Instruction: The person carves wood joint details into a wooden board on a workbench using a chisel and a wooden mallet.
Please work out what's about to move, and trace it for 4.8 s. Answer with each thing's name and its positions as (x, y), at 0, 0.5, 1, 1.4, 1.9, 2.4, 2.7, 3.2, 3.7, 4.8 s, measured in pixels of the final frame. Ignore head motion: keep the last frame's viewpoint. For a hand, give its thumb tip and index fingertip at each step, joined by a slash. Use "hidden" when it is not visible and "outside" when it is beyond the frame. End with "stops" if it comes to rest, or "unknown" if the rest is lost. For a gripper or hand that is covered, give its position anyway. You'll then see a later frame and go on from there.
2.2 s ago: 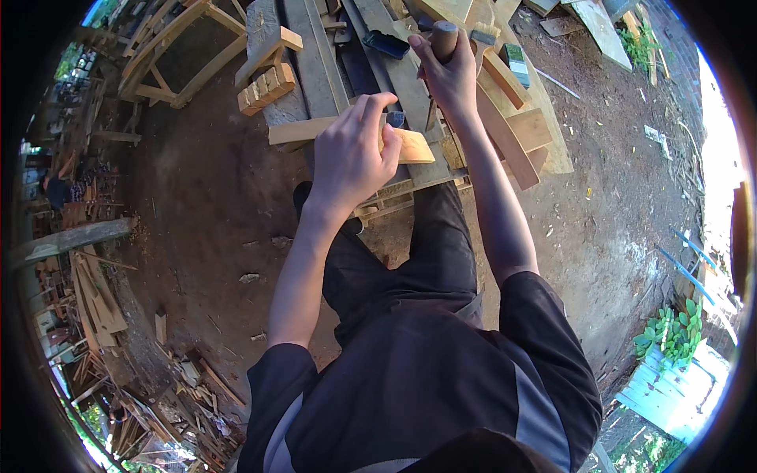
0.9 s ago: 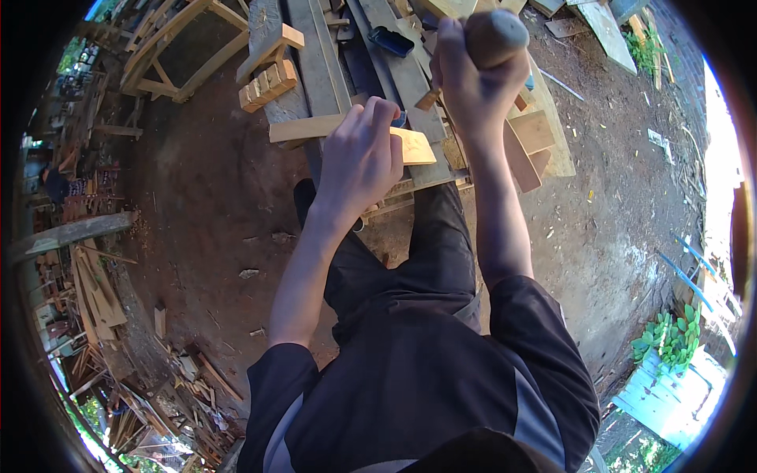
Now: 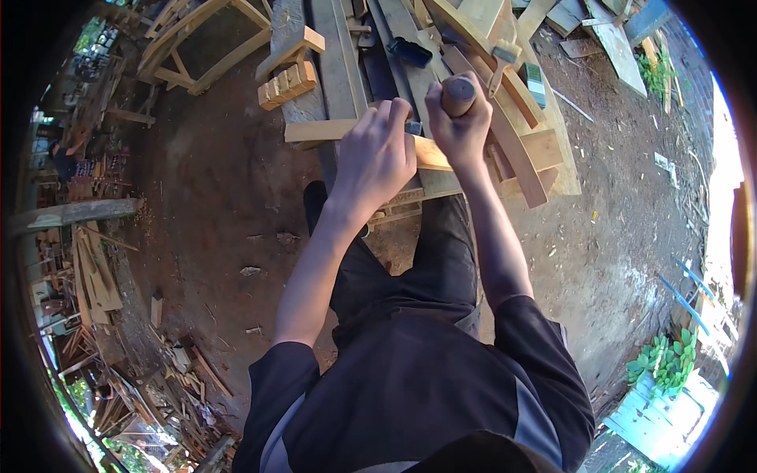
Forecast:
wooden-handled chisel: (457, 104) (468, 110) (482, 101) (478, 88) (503, 76) (479, 103) (514, 87) (507, 87) (462, 92) (482, 104)
short yellowish wooden board: (416, 149) (424, 147) (426, 121) (427, 124) (419, 120) stops
left hand: (401, 129)/(403, 114) (413, 124)/(417, 107) (435, 112)/(424, 81) (432, 110)/(418, 99) (417, 102)/(404, 92) (422, 107)/(405, 93) (414, 100)/(401, 91) (422, 100)/(408, 92) (418, 100)/(404, 86) (442, 104)/(425, 81)
right hand: (432, 80)/(445, 86) (445, 88)/(455, 100) (470, 64)/(471, 83) (468, 54)/(469, 70) (479, 43)/(483, 61) (472, 69)/(471, 88) (520, 43)/(512, 63) (487, 49)/(487, 68) (449, 63)/(458, 78) (474, 59)/(472, 75)

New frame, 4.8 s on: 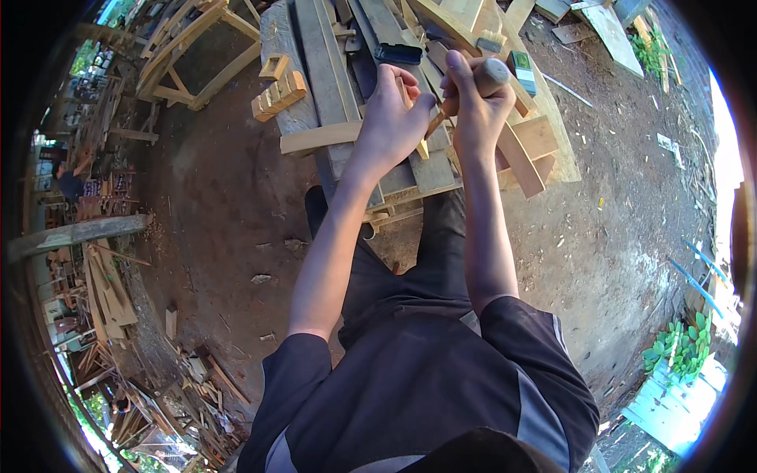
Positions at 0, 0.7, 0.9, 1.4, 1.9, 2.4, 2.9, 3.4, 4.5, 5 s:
wooden-handled chisel: (466, 97) (473, 102) (463, 102) (470, 106) (503, 112) (490, 113) (482, 99) (470, 92) (459, 114) (458, 116)
short yellowish wooden board: (412, 116) (395, 123) (404, 124) (399, 122) (393, 128) (383, 128) (377, 125) (372, 135) stops
left hand: (429, 101)/(410, 80) (407, 118)/(387, 100) (414, 120)/(393, 104) (420, 121)/(402, 100) (410, 130)/(391, 117) (394, 126)/(375, 120) (385, 123)/(367, 118) (372, 136)/(355, 130) (384, 135)/(368, 131) (385, 134)/(364, 129)
right hand: (452, 54)/(453, 70) (454, 64)/(465, 93) (431, 71)/(448, 96) (459, 70)/(470, 95) (502, 66)/(512, 99) (496, 70)/(505, 96) (477, 59)/(486, 85) (462, 52)/(470, 78) (466, 74)/(479, 99) (464, 77)/(479, 104)

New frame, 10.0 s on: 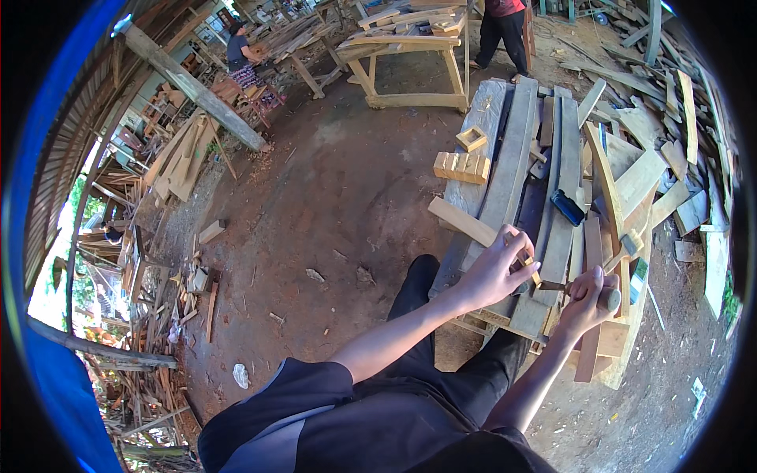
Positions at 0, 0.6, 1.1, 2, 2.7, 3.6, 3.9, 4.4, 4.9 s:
wooden-handled chisel: (578, 292) (583, 281) (583, 280) (595, 284) (597, 278) (593, 280) (588, 274) (587, 271) (582, 276)
left hand: (536, 267)/(527, 254) (535, 261)/(525, 245) (536, 263)/(525, 248) (534, 262)/(523, 248) (528, 260)/(519, 244) (528, 258)/(518, 241) stops
right hand: (600, 266)/(593, 290) (603, 249)/(598, 273) (606, 250)/(597, 275) (631, 257)/(624, 283) (625, 246)/(620, 276) (627, 251)/(620, 277) (617, 242)/(613, 266) (609, 237)/(605, 261) (598, 240)/(592, 265)

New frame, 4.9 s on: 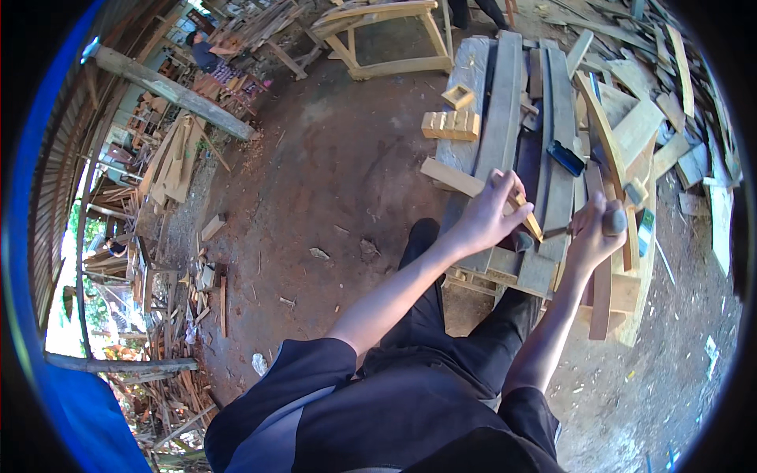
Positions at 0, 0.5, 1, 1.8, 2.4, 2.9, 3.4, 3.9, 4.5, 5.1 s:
wooden-handled chisel: (584, 226) (602, 212) (598, 219) (578, 216) (600, 229) (613, 226) (597, 223) (603, 234) (600, 230) (601, 251)
short yellowish wooden board: (523, 208) (519, 209) (516, 210) (513, 212) (528, 209) (536, 218) (543, 214) (558, 209) (557, 208) (548, 213)
left hand: (528, 206)/(515, 190) (521, 203)/(510, 191) (516, 206)/(507, 193) (514, 211)/(504, 197) (532, 212)/(521, 198) (540, 227)/(532, 211) (550, 223)/(542, 206) (569, 213)/(560, 194) (569, 213)/(561, 193) (554, 218)/(547, 203)
right hand: (597, 188)/(593, 214) (620, 174)/(620, 203) (610, 181)/(606, 203) (585, 176)/(586, 197) (613, 193)/(610, 215) (624, 190)/(619, 208) (598, 189)/(596, 210) (620, 203)/(618, 223) (616, 196)/(613, 215) (624, 229)/(618, 250)

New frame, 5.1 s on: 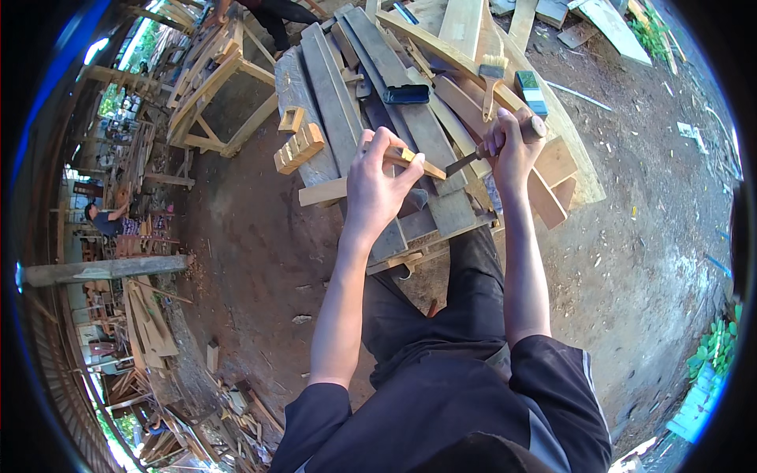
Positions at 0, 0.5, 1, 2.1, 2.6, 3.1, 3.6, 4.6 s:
wooden-handled chisel: (493, 147) (495, 150) (494, 144) (485, 140) (465, 136) (472, 140) (460, 140) (488, 137)
short yellowish wooden board: (409, 160) (407, 167) (407, 162) (396, 172) (406, 212) (394, 210) (397, 193) (415, 135)
left hand: (419, 159)/(400, 153) (418, 167)/(397, 159) (418, 161)/(398, 154) (411, 172)/(374, 150) (419, 224)/(370, 230) (395, 221)/(349, 224) (429, 192)/(380, 179) (366, 124)/(401, 119)
right hand: (500, 108)/(510, 132) (502, 112)/(508, 134) (506, 102)/(512, 126) (477, 100)/(490, 123) (438, 102)/(452, 123) (456, 99)/(473, 126) (434, 107)/(447, 128) (559, 104)/(499, 114)

